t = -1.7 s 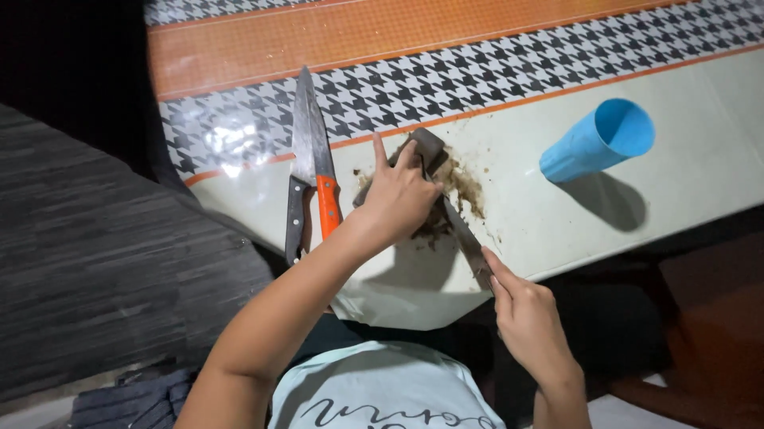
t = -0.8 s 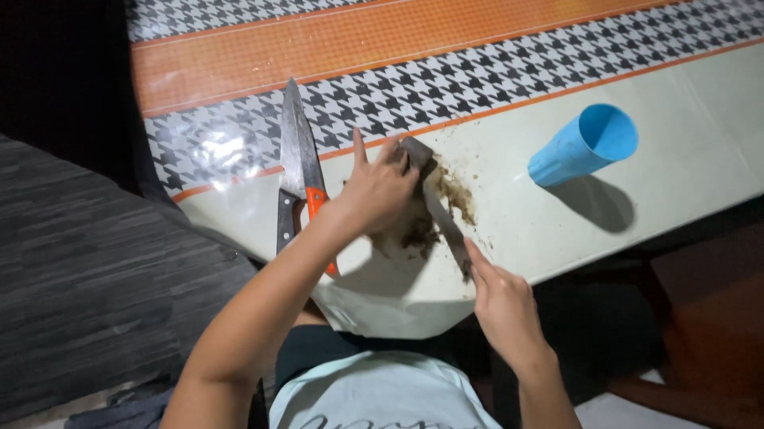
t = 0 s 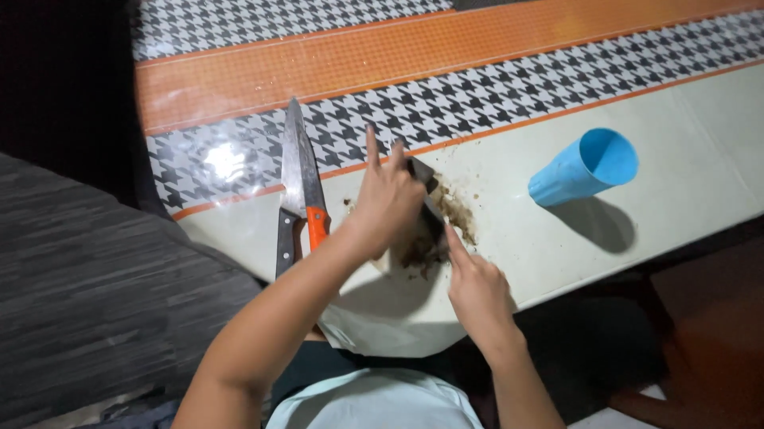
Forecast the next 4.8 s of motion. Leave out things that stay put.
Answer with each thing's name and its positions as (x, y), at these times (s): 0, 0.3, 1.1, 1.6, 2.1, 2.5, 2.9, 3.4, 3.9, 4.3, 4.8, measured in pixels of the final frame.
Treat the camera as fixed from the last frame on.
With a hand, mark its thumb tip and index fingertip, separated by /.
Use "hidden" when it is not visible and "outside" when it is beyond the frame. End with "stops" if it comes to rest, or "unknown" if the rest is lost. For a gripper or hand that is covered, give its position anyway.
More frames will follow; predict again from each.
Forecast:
slim knife with dark handle: (434, 217) (422, 193) (419, 199) (420, 196) (423, 189) (419, 211) (420, 191) (424, 195) (421, 209) (406, 196) (408, 194)
left hand: (407, 201)/(404, 200) (399, 181)/(396, 179) (393, 176)/(390, 175) (397, 173)/(397, 173) (395, 168)/(392, 167) (390, 187)/(388, 185) (404, 197)/(401, 195) (413, 189)/(408, 181) (381, 193)/(391, 180) (386, 202)/(398, 185) (393, 196)/(402, 183)
right hand: (456, 260)/(447, 228) (440, 242)/(433, 212) (435, 248)/(426, 215) (435, 239)/(428, 211) (439, 233)/(428, 200) (426, 252)/(422, 219) (441, 229)/(427, 198) (438, 229)/(435, 229) (439, 244)/(437, 222) (414, 227)/(414, 202) (427, 231)/(417, 201)

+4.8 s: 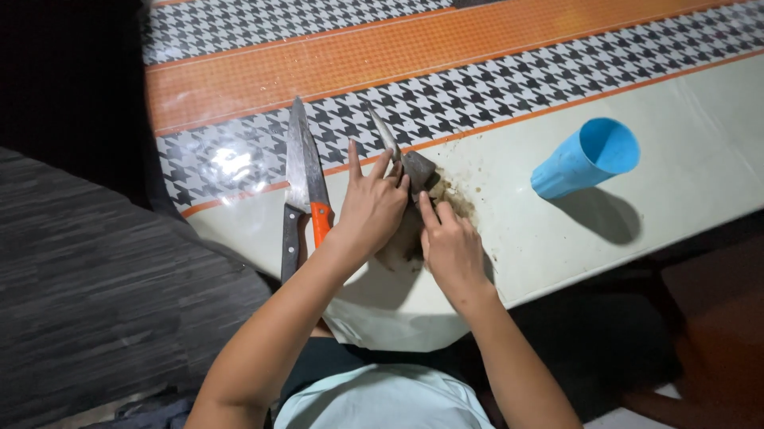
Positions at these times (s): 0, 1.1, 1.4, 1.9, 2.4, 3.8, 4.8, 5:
slim knife with dark handle: (412, 188) (422, 208) (428, 227) (444, 244) (450, 260) (419, 196) (442, 242) (422, 197)
left hand: (397, 191)/(406, 178) (399, 199)/(405, 173) (408, 229)/(418, 195) (419, 235)/(430, 207) (423, 236)/(431, 213) (390, 166)/(393, 165) (406, 221)/(412, 210) (393, 166)/(395, 163)
right hand: (431, 225)/(420, 195) (429, 249)/(430, 220) (438, 282)/(441, 250) (456, 298)/(457, 265) (467, 324)/(468, 286) (425, 242)/(426, 212) (454, 294)/(455, 261) (429, 242)/(430, 214)

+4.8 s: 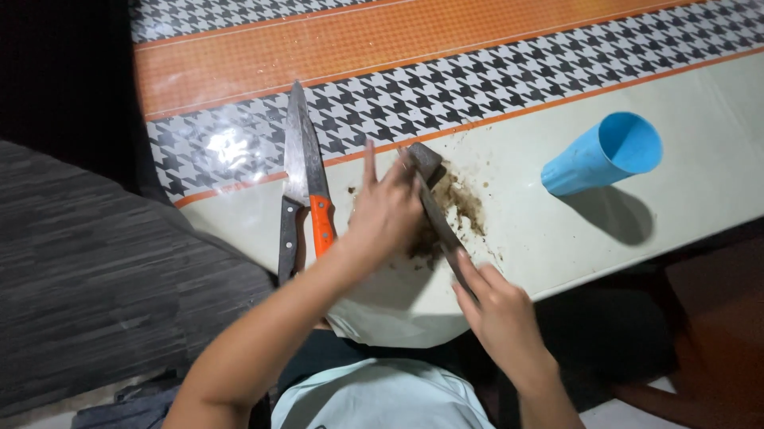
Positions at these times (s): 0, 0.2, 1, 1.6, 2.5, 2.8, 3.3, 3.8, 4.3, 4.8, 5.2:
slim knife with dark handle: (444, 232) (424, 184) (455, 245) (415, 162) (434, 200) (415, 165) (462, 249) (426, 183) (426, 194) (451, 226) (419, 165)
left hand: (407, 209)/(414, 197) (395, 151)/(397, 148) (412, 221)/(420, 205) (389, 134)/(387, 127) (404, 166)/(405, 163) (388, 133)/(390, 127) (414, 233)/(417, 224) (394, 154)/(394, 157) (393, 166)/(392, 166) (415, 203)/(420, 204) (396, 135)/(393, 139)
right hand: (455, 286)/(457, 252) (431, 232)/(433, 203) (472, 305)/(470, 272) (424, 206)/(427, 178) (440, 247)/(443, 218) (423, 208)/(427, 181) (485, 307)/(481, 276) (431, 230)/(436, 202) (440, 239)/(439, 211) (465, 274)/(466, 242) (425, 211)/(431, 180)

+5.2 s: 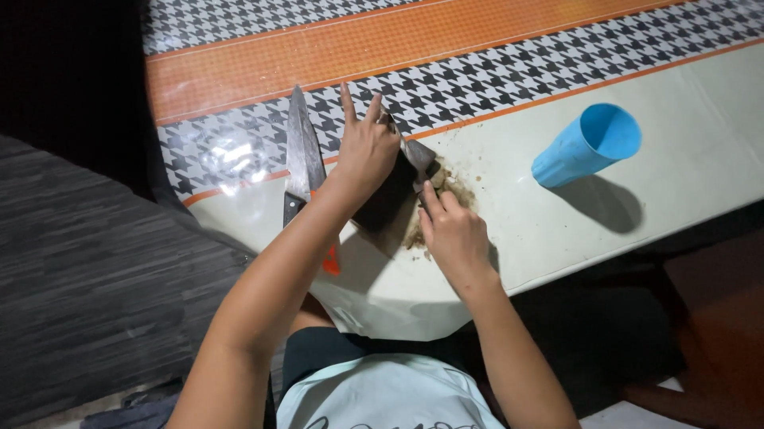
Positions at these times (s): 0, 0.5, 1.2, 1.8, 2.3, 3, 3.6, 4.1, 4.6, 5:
slim knife with dark handle: (413, 168) (473, 236) (452, 233) (458, 235) (416, 176) (428, 198) (413, 165) (412, 168) (411, 166) (411, 179)
left hand: (392, 141)/(389, 145) (406, 198)/(424, 166) (406, 206)/(419, 180) (405, 203)/(401, 222) (383, 145)/(382, 147) (393, 165)/(390, 169) (386, 149)/(381, 130) (380, 141)/(379, 132) (389, 144)/(386, 124) (379, 155)/(379, 148)
right hand: (420, 212)/(425, 182) (504, 283)/(502, 250) (489, 273)/(468, 244) (494, 277)/(473, 243) (435, 219)/(423, 194) (453, 232)/(438, 208) (432, 197)/(422, 174) (431, 203)/(420, 179) (431, 202)/(419, 178) (432, 214)/(419, 191)

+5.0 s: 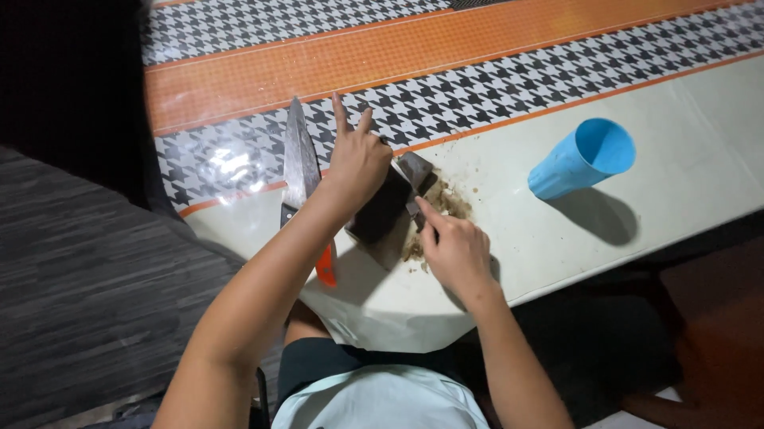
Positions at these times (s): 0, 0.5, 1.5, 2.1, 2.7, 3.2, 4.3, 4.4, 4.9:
slim knife with dark handle: (409, 191) (435, 222) (421, 210) (416, 187) (440, 240) (416, 183) (412, 178) (411, 193) (433, 218)
left hand: (378, 166)/(377, 159) (401, 191)/(399, 190) (390, 177)/(393, 174) (386, 154)/(388, 150) (412, 220)/(405, 216) (400, 163)/(397, 164) (394, 161)/(394, 158) (393, 175)/(394, 173) (415, 203)/(404, 201)
right hand: (431, 226)/(417, 203) (464, 261)/(447, 232) (445, 252)/(432, 223) (431, 230)/(422, 202) (463, 276)/(448, 249) (427, 216)/(424, 196) (424, 213)/(418, 191) (423, 225)/(417, 207) (441, 244)/(438, 226)

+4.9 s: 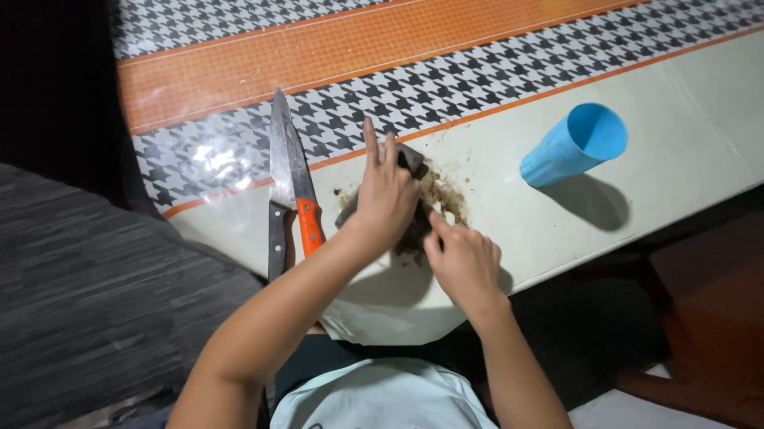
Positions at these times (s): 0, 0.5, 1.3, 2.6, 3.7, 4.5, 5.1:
slim knife with dark handle: (424, 209) (440, 229) (438, 227) (405, 184) (412, 208) (405, 168) (443, 239)
left hand: (406, 194)/(394, 193) (409, 229)/(408, 239) (405, 226)/(406, 229) (382, 161)/(383, 155) (387, 201)/(384, 201) (382, 150)/(383, 143) (414, 232)/(418, 217)
right hand: (433, 235)/(429, 217) (469, 273)/(455, 240) (457, 277)/(447, 239) (414, 219)/(408, 197) (425, 243)/(418, 222) (412, 204)/(409, 180) (471, 286)/(456, 258)

